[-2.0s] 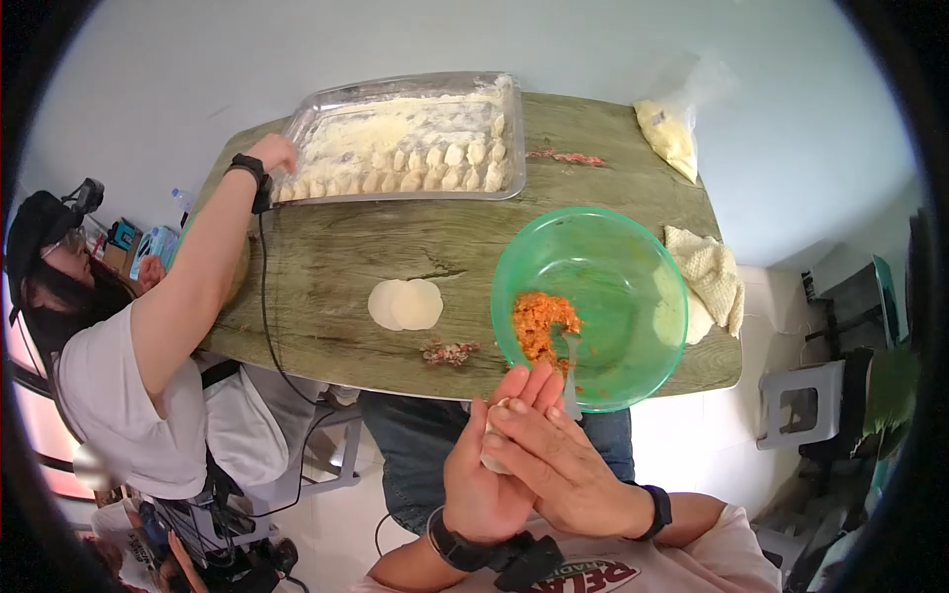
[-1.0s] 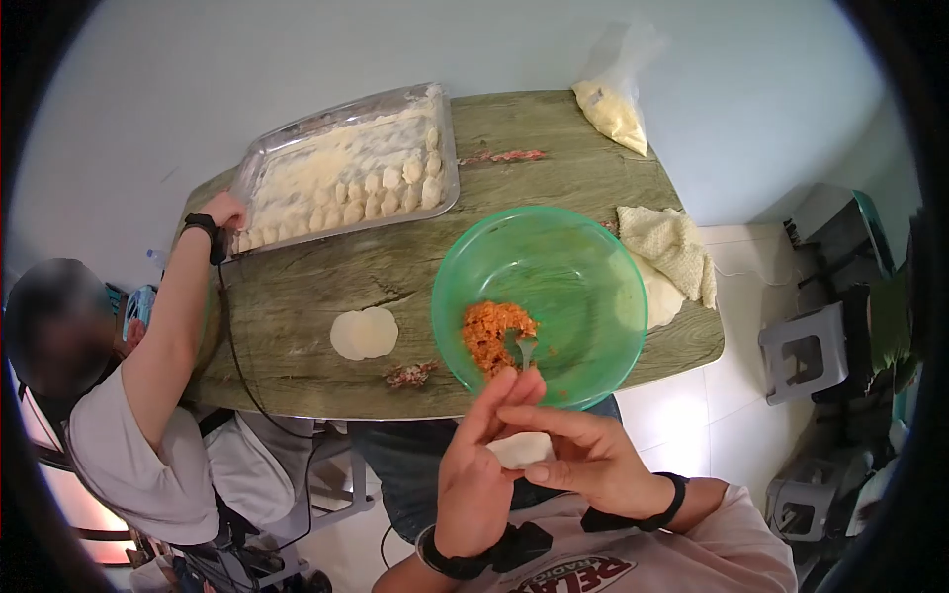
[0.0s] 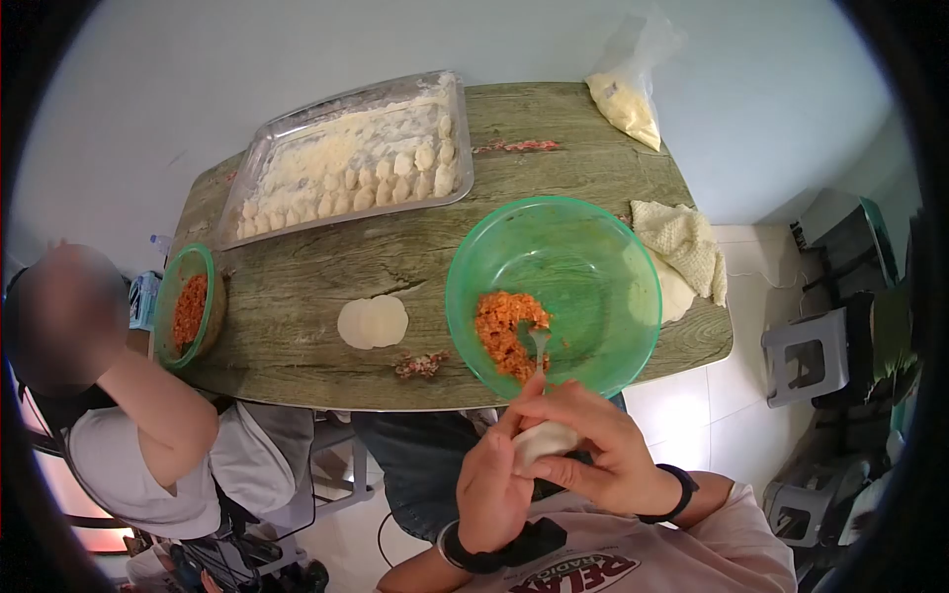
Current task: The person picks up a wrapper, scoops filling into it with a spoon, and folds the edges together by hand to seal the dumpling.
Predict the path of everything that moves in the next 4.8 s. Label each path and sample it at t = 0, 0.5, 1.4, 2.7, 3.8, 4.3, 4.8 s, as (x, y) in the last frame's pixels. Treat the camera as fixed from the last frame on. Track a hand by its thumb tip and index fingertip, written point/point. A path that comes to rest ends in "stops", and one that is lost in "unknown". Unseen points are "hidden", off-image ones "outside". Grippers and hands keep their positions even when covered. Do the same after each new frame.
white dumpling: (544, 442) (544, 442) (530, 446) (548, 476) (590, 411) (517, 293) (551, 329)
left hand: (493, 434)/(531, 385) (499, 433)/(534, 379) (476, 420)/(548, 398) (545, 457)/(569, 430) (595, 439)/(587, 387) (507, 300)/(518, 275) (551, 338)/(538, 289)
right hand: (536, 470)/(523, 407) (538, 473)/(527, 414) (572, 449)/(541, 384) (539, 446)/(518, 440) (672, 349)/(563, 339) (747, 334)/(707, 313) (661, 358)/(631, 335)

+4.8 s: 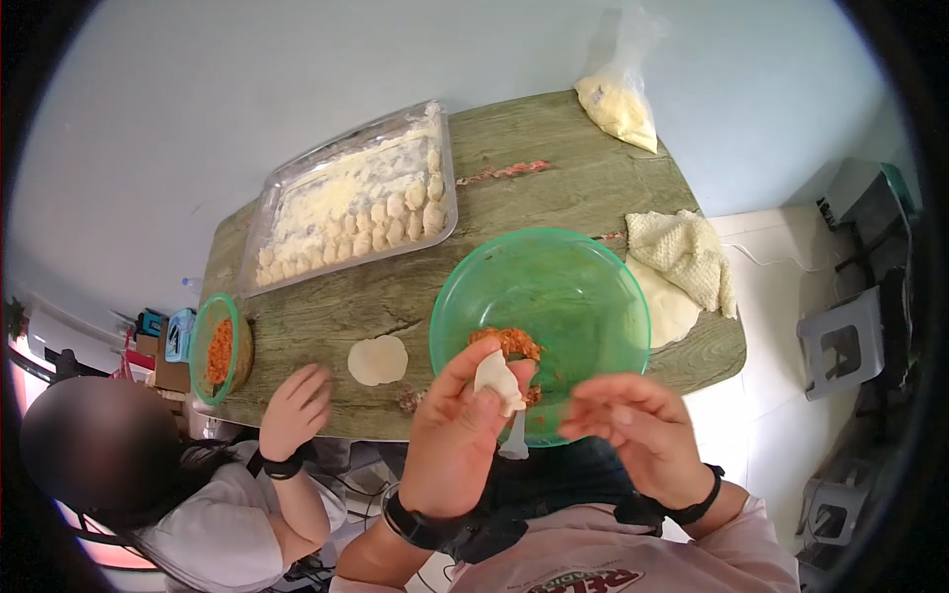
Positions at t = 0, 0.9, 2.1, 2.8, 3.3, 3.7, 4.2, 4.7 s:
white dumpling: (498, 382) (476, 421) (422, 444) (378, 434) (338, 317) (363, 147) (415, 152) (417, 159)
left hand: (491, 394)/(492, 341) (483, 440)/(458, 378) (419, 463)/(408, 407) (350, 439)/(355, 401) (314, 326)/(319, 283) (371, 149)/(368, 142) (413, 165)/(405, 156) (417, 176)/(408, 167)
right hand: (618, 408)/(589, 383) (545, 423)/(534, 422) (534, 407)/(526, 384) (684, 348)/(686, 322) (672, 354)/(679, 338) (671, 358)/(679, 340) (669, 356)/(671, 341) (664, 352)/(665, 337)

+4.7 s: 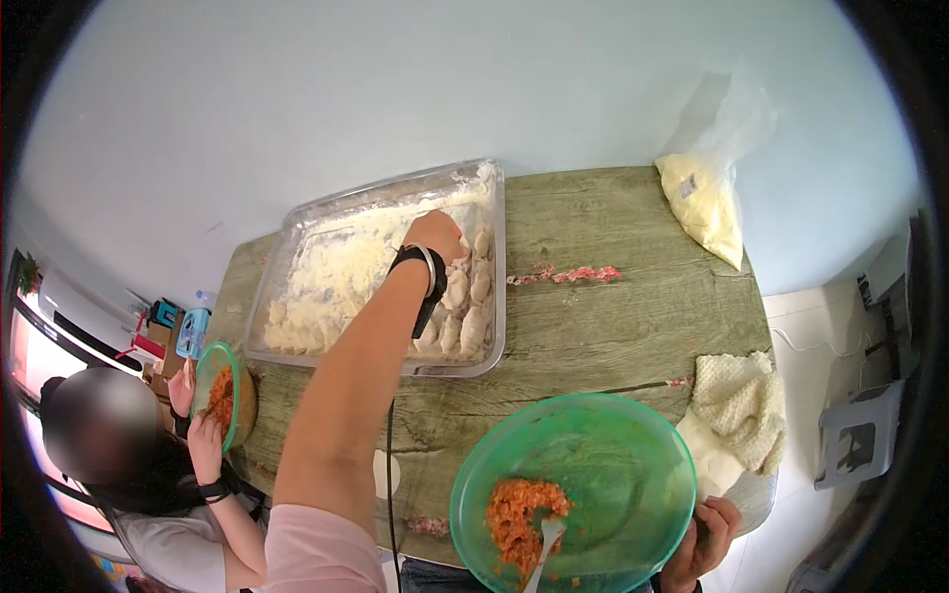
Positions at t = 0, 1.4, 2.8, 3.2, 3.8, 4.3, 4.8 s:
round dumpling wrapper: hidden (696, 462) outside outside outside outside outside
metal spoon: (541, 562) (541, 562) (543, 551) (564, 535) (586, 532) (608, 518) (594, 541)
left hand: (460, 255)/(450, 240) outside outside/(454, 579) outside/(459, 589) outside/(483, 581) outside/(485, 580) outside/(488, 578)
right hand: (695, 519)/(701, 508) (684, 498)/(683, 474) outside (555, 588)/(561, 573) (581, 575)/(576, 561) (609, 559)/(607, 548) (597, 576)/(595, 569)

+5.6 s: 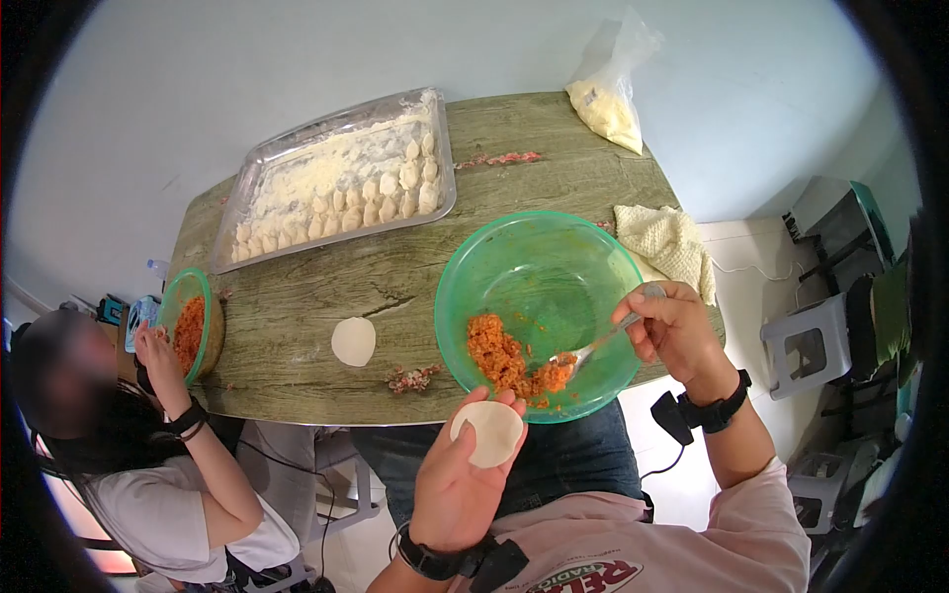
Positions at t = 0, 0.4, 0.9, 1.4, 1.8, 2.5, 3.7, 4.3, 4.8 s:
round dumpling wrapper: (486, 433) (518, 407) (511, 402) (526, 417) (542, 428) (546, 433) (462, 429) (466, 429) (494, 434)
metal spoon: (602, 339) (586, 387) (568, 422) (607, 393) (598, 418) (607, 428) (563, 385) (539, 339) (539, 339)
left hand: (465, 424)/(486, 389) (466, 390)/(514, 362) (446, 386)/(508, 360) (474, 396)/(529, 369) (501, 404)/(552, 384) (509, 406)/(557, 389) (415, 417)/(462, 391) (415, 417)/(464, 388) (463, 430)/(499, 389)
right hand: (634, 296)/(621, 319) (637, 410)/(619, 390) (609, 475)/(602, 452) (658, 384)/(642, 381) (642, 423)/(630, 407) (643, 437)/(632, 421) (582, 420)/(580, 393) (551, 472)/(546, 418) (566, 438)/(565, 401)

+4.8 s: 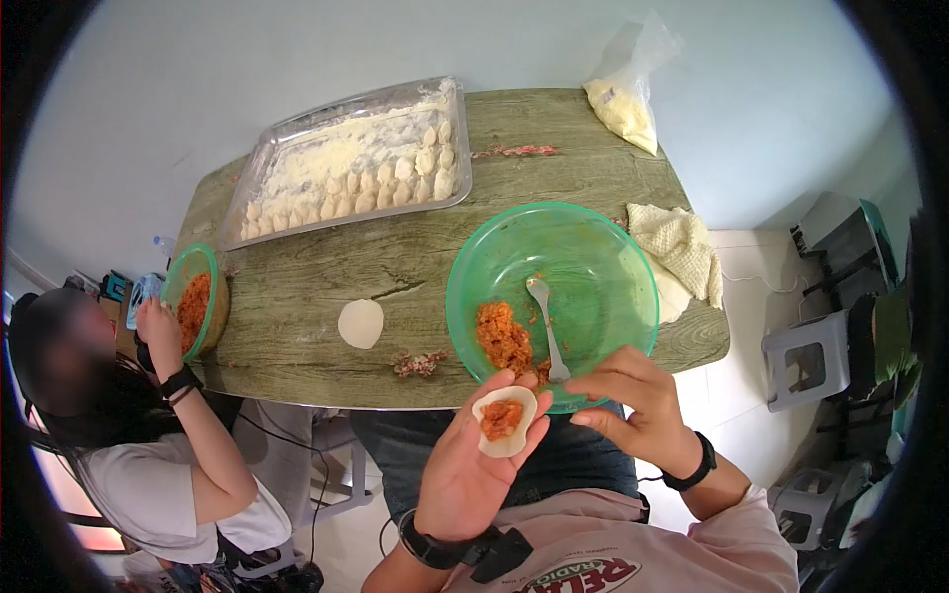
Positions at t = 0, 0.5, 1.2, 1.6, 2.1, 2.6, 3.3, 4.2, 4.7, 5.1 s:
round dumpling wrapper: (503, 420) (539, 432) (542, 436) (547, 439) (551, 441) (557, 444) (550, 441) (552, 444) (550, 445) (553, 435)
left hand: (472, 413)/(508, 375) (515, 425)/(547, 387) (563, 455)/(553, 403) (561, 452)/(551, 411) (563, 455)/(558, 419) (568, 458)/(567, 425) (566, 454)/(554, 416) (569, 452)/(550, 411) (571, 452)/(555, 411) (558, 443)/(542, 405)
right hand: (573, 428)/(574, 390) (579, 428)/(564, 426) (576, 438)/(575, 395) (569, 450)/(568, 406) (583, 439)/(573, 420) (581, 441)/(588, 429) (574, 442)/(577, 426) (575, 436)/(581, 422) (572, 442)/(577, 429) (569, 457)/(561, 418)

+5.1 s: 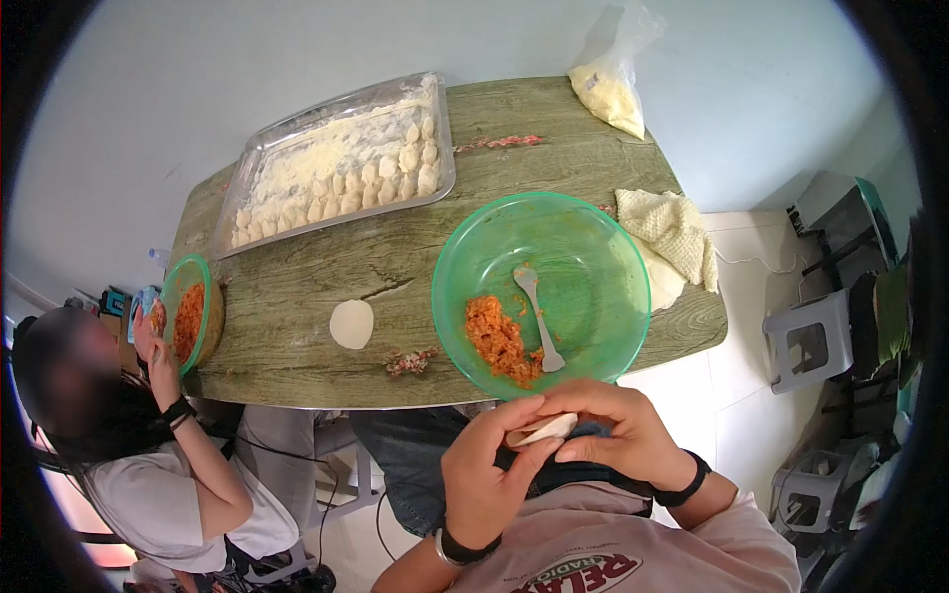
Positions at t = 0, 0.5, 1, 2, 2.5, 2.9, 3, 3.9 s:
left hand: (548, 438)/(531, 400) (538, 441)/(524, 415) (524, 436)/(517, 426) (539, 439)/(524, 429) (543, 438)/(528, 433) (552, 456)/(521, 397) (557, 471)/(517, 390) (512, 435)/(534, 386)
right hand: (559, 453)/(550, 412) (577, 428)/(569, 404) (578, 432)/(569, 408) (561, 450)/(554, 420) (558, 453)/(551, 422) (567, 442)/(558, 411) (574, 438)/(562, 411) (555, 437)/(535, 427)

